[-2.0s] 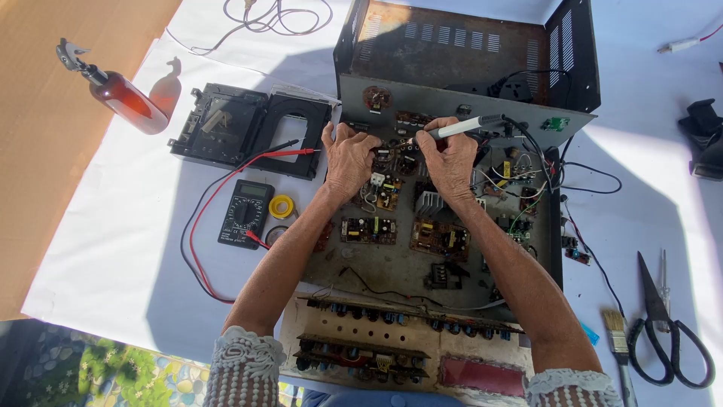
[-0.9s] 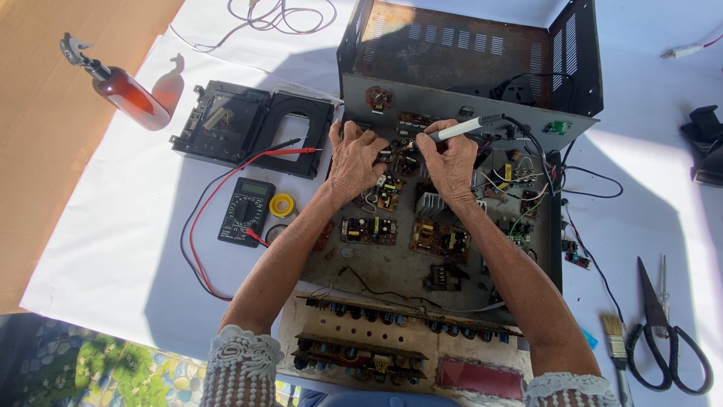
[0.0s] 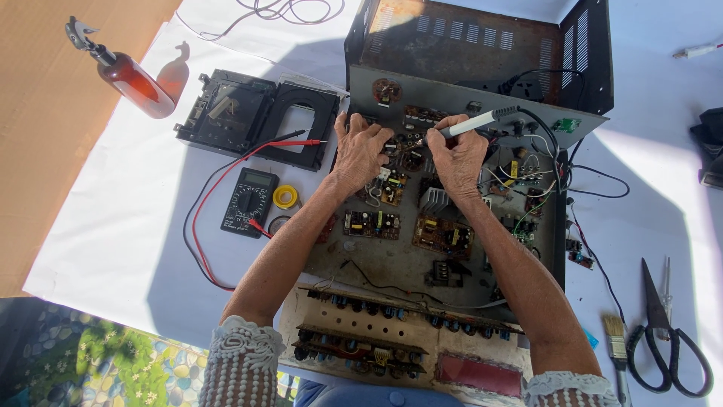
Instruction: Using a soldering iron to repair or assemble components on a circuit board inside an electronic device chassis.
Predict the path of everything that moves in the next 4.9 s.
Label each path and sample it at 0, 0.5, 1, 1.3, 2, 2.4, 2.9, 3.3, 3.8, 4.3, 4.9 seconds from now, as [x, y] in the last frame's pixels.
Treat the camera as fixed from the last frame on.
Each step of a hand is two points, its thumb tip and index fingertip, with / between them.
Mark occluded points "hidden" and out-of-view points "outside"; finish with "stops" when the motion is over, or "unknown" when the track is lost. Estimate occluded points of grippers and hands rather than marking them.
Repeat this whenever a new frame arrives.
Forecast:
white-handled soldering iron: [464, 127] [463, 126] [455, 128] [456, 129] [462, 131] [455, 128] [459, 135] [460, 141] stops
right hand: [434, 130]/[438, 132] [432, 132]/[436, 133] [425, 133]/[430, 134] [426, 133]/[430, 135] [433, 131]/[436, 132] [425, 134]/[430, 133] [427, 140]/[434, 138] stops

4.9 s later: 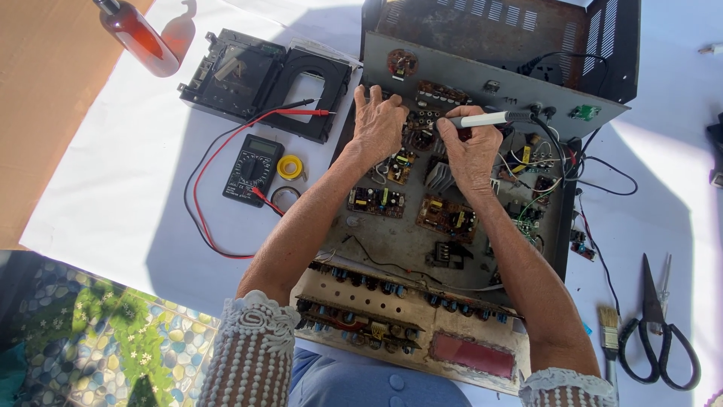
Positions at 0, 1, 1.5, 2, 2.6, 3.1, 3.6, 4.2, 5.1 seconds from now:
white-handled soldering iron: [474, 121] [468, 121] [467, 132] [455, 134] stops
left hand: [392, 131]/[402, 115] [381, 140]/[389, 120] [375, 146]/[384, 127] [378, 142]/[397, 117] [379, 142]/[399, 119] [387, 127]/[405, 110] [388, 132]/[405, 115] [390, 126]/[406, 114] [389, 126]/[402, 117]
right hand: [442, 119]/[449, 118] [437, 118]/[445, 115] [437, 126]/[443, 125] [422, 131]/[430, 127] stops

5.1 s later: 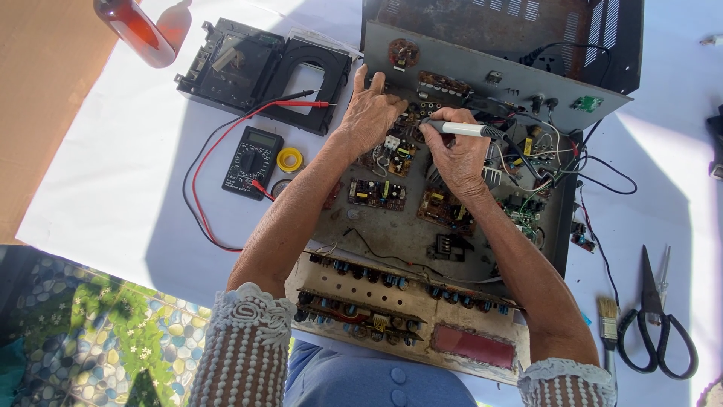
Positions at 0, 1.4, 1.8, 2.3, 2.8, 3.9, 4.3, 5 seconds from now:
right hand: [425, 124]/[433, 118] [429, 123]/[437, 122] [426, 124]/[435, 118] [432, 120]/[440, 119] [435, 119]/[442, 118] [442, 117]/[448, 120] stops

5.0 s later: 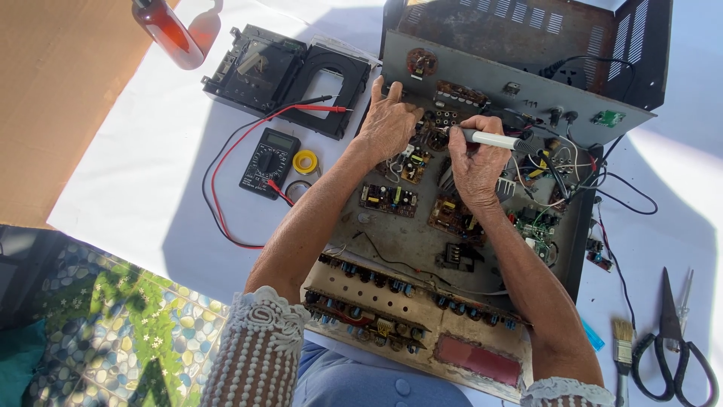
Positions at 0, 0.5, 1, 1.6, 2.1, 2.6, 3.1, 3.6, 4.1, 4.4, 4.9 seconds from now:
right hand: [455, 127]/[464, 129] [458, 124]/[466, 126] [466, 123]/[472, 125] [454, 120]/[461, 121] [456, 117]/[464, 117] [460, 116]/[467, 113] [455, 119]/[464, 114] [456, 118]/[464, 116] [454, 118]/[463, 115] [460, 117]/[469, 114] [454, 120]/[462, 115]

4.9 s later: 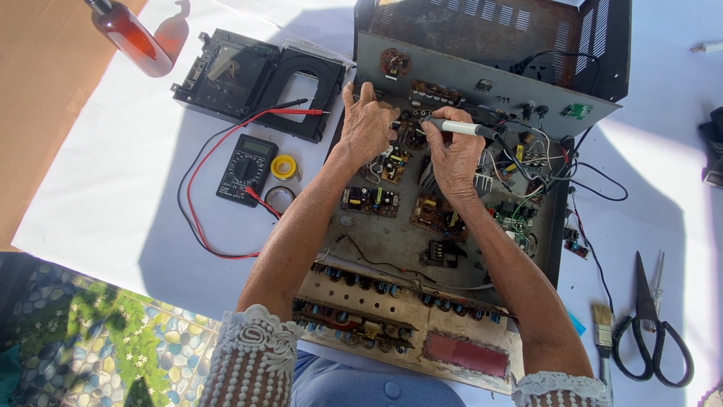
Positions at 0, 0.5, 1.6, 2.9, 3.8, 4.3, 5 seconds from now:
right hand: [429, 120]/[437, 116] [431, 119]/[439, 117] [431, 120]/[438, 120] [431, 120]/[438, 117] [427, 121]/[435, 119] [440, 113]/[447, 111] [441, 111]/[447, 111]

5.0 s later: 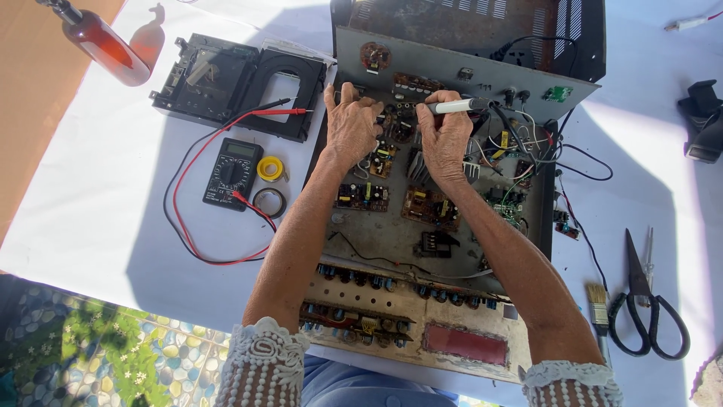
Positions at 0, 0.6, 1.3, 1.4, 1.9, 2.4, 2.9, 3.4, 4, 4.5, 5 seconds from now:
right hand: [423, 102]/[429, 102] [426, 103]/[431, 102] [416, 108]/[423, 106] [416, 107]/[423, 105] [418, 107]/[425, 107] [417, 108]/[424, 108] [427, 106]/[429, 110] [426, 109]/[428, 112] [425, 113]/[428, 114] stops

